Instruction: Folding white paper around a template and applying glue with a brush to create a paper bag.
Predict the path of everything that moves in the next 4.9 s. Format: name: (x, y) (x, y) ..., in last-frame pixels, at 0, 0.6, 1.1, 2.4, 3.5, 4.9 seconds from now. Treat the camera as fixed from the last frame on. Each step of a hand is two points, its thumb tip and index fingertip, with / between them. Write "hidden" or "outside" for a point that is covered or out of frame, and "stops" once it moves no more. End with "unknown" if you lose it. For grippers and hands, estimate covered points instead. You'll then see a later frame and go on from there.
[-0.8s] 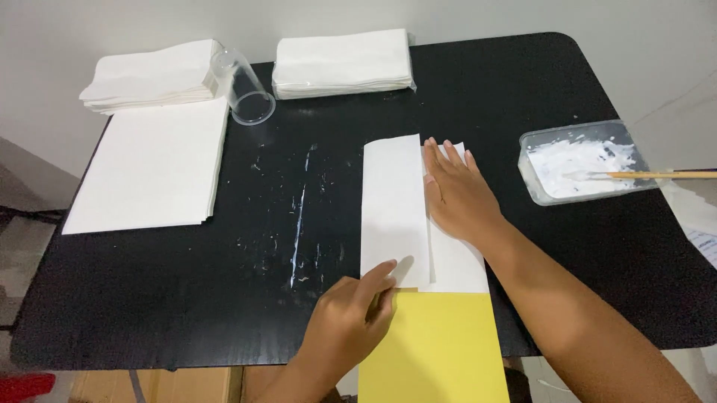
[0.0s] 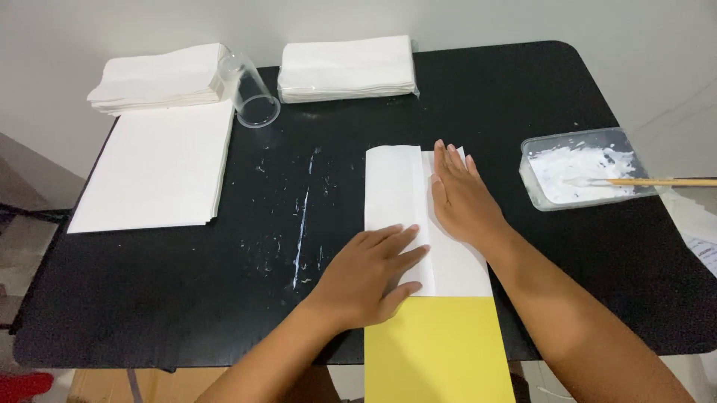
folded white paper bag: (425, 221) (421, 220) (421, 212) (420, 228) (419, 229) (405, 202)
yellow card template: (435, 348) (435, 348) (434, 329) (445, 353) (451, 360) (418, 315)
left hand: (417, 286)/(423, 253) (429, 207)/(430, 175) (434, 198)/(419, 154) (412, 188)/(401, 145) (433, 232)/(435, 173) (380, 177)/(371, 158)
right hand: (434, 178)/(435, 148) (434, 177)/(434, 150) (453, 174)/(457, 190) (437, 332)/(429, 284) (438, 311)/(428, 287) (433, 183)/(442, 165)

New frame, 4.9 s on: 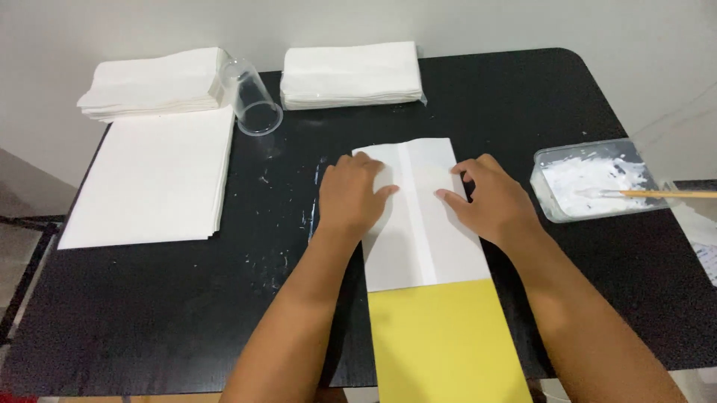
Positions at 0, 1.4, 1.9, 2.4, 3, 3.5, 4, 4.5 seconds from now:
folded white paper bag: (418, 215) (423, 219) (422, 223) (423, 224) (423, 228) stops
left hand: (391, 189)/(382, 169) (390, 187)/(384, 166) (393, 192)/(404, 174) (396, 203)/(414, 185) (413, 207)/(418, 213) (421, 225)/(417, 184) (418, 211)/(415, 171) (432, 228)/(421, 164)
right hand: (447, 196)/(455, 177) (443, 185)/(445, 163) (441, 191)/(434, 174) (446, 199)/(422, 184) (439, 195)/(421, 176) (415, 225)/(419, 172) (412, 238)/(418, 176) (414, 246)/(422, 173)

